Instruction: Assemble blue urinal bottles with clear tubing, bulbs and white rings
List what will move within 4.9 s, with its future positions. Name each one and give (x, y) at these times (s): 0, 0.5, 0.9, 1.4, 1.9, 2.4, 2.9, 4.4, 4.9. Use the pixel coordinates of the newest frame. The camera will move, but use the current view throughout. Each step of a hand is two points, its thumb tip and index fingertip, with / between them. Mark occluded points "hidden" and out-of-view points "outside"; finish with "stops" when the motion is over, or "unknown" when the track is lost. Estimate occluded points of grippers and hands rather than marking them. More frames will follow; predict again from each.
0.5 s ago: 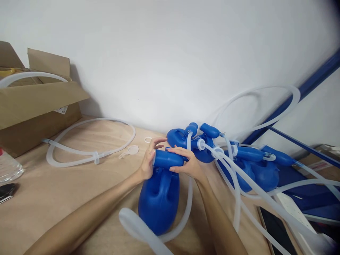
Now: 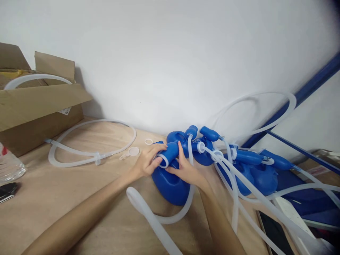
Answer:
blue bulb funnel with handle: (169, 154) (165, 160) (165, 162) (166, 161) (164, 161) (161, 163) (159, 165) (172, 174) (175, 175)
white ring: (163, 161) (163, 171) (164, 175) (164, 172) (162, 173) (156, 175) (152, 176) hidden hidden
white ring: (149, 142) (149, 141) (148, 140) (147, 150) (148, 153) (142, 153) stops
translucent lid with strap: (134, 151) (134, 151) (134, 151) (134, 151) (134, 151) hidden hidden (152, 166) (157, 161)
left hand: (163, 156)/(168, 150) (155, 144)/(154, 142) (150, 134)/(151, 133) (149, 155)/(151, 148) (155, 155)/(160, 149) (147, 147)/(157, 144) (138, 153)/(141, 149) (150, 174)/(167, 151) (156, 163)/(170, 141)
right hand: (165, 164)/(178, 139) (164, 178)/(169, 142) (164, 179)/(167, 143) (164, 179)/(168, 143) (163, 179)/(166, 144) (160, 178)/(166, 146) (157, 175)/(162, 149) (164, 178)/(167, 161) (168, 181)/(177, 157)

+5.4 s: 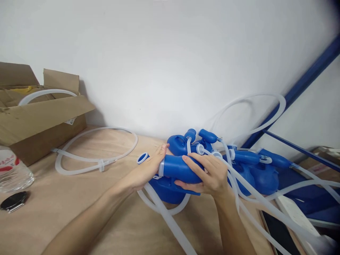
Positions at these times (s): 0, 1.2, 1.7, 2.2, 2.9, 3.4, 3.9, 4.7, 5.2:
blue bulb funnel with handle: (181, 169) (206, 150) (205, 152) (207, 151) (197, 151) (206, 148) (203, 149) (196, 153) (178, 147)
translucent lid with strap: (161, 166) (196, 136) (193, 138) (196, 136) (184, 138) (195, 132) (189, 136) (190, 147) (174, 132)
left hand: (164, 144)/(171, 143) (184, 161)/(190, 152) (181, 162)/(188, 162) (184, 162)/(187, 161) (184, 166)/(180, 161) (194, 175)/(198, 180) (181, 159)/(184, 157) (186, 168)/(176, 161) (180, 151)/(170, 155)
right hand: (176, 177)/(180, 159) (193, 154)/(214, 139) (191, 154)/(214, 141) (195, 154)/(215, 141) (187, 156)/(205, 141) (196, 151)/(216, 138) (193, 155)/(207, 139) (188, 164)/(200, 140) (184, 157)/(181, 139)

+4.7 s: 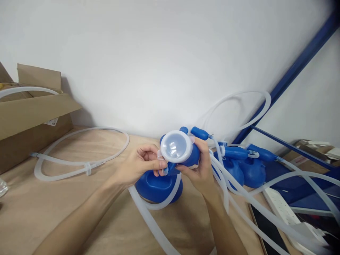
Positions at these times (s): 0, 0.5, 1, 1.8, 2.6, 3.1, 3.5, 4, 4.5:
blue bulb funnel with handle: (183, 152) (166, 146) (168, 146) (168, 153) (170, 155) (174, 155) (172, 179) (174, 179) (170, 179)
translucent lid with strap: (176, 146) (161, 130) (163, 134) (161, 138) (166, 143) (169, 138) (155, 157) (158, 159) (156, 165)
left hand: (171, 169)/(163, 161) (167, 151)/(157, 155) (165, 151)/(158, 157) (163, 158)/(159, 164) (161, 160)/(154, 170) (167, 158)/(159, 132) (159, 167)/(165, 151) (165, 162)/(166, 157) (159, 166)/(171, 152)
right hand: (175, 164)/(187, 138) (172, 156)/(170, 138) (165, 159)/(160, 151) (167, 162)/(170, 178) (166, 169)/(174, 188) (161, 166)/(172, 151) (173, 166)/(172, 162) (167, 169)/(174, 156) (169, 167)/(170, 162)

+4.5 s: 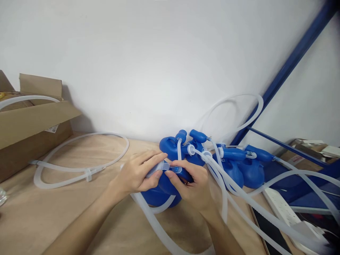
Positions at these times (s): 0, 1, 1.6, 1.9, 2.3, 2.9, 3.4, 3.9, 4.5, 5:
blue urinal bottle: (158, 194) (158, 194) (157, 185) (156, 186) (159, 182) (155, 180) (154, 181) (154, 180) (153, 185) (161, 186)
blue bulb funnel with handle: (169, 180) (157, 169) (108, 151) (122, 163) (125, 163) stops
translucent lid with strap: (156, 169) (147, 156) hidden hidden hidden hidden hidden hidden hidden hidden
clear tubing with white cap: (82, 166) (82, 166) (82, 166) (82, 166) (83, 169) (100, 157) (102, 156) (106, 152) (88, 166) (92, 156)
left hand: (159, 169)/(170, 155) (155, 164)/(156, 147) (111, 138)/(103, 142) (129, 152)/(122, 159) (99, 175)/(94, 167) (119, 161)/(116, 147) (138, 165)/(137, 147) (141, 170)/(144, 144) (131, 165)/(132, 153) (72, 167)/(76, 161)
right hand: (168, 169)/(169, 165) (165, 164)/(166, 152) (164, 191)/(158, 165) (164, 186)/(162, 170) (168, 179)/(165, 166) (158, 170)/(158, 163) (152, 184)/(154, 162) (154, 185)/(153, 163) (154, 171)/(157, 167) (170, 168)/(168, 165)

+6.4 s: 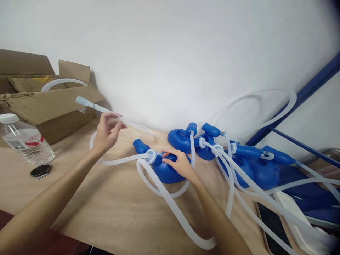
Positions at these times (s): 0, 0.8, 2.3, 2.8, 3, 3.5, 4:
blue urinal bottle: (169, 169) (169, 168) (165, 164) stops
clear tubing with white cap: hidden (127, 142) (126, 144) (126, 143) (126, 143) (123, 143) (120, 149)
right hand: (162, 158)/(160, 152) (162, 156)/(159, 155) (161, 157)/(159, 157) (163, 159)/(155, 157) (164, 161)/(154, 156) (163, 158)/(158, 156) (158, 147)/(156, 149)

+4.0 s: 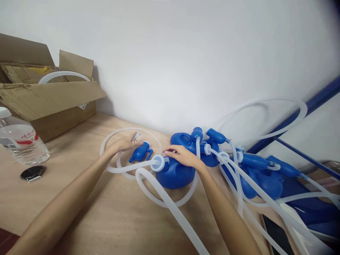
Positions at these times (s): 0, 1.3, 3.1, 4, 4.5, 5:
blue bulb funnel with handle: (140, 152) (189, 130) hidden hidden (188, 160) (182, 150)
translucent lid with strap: hidden (203, 130) hidden (212, 152) (211, 146) (202, 140)
clear tubing with white cap: (122, 151) (129, 151) (134, 148) (129, 158) (132, 157) (129, 158)
left hand: (143, 143)/(136, 132) (155, 136)/(157, 135) (162, 157)/(150, 165) (158, 137)/(154, 150) (158, 146)/(154, 150) (158, 137)/(160, 123)
right hand: (164, 152)/(161, 154) (188, 133)/(196, 126) unknown

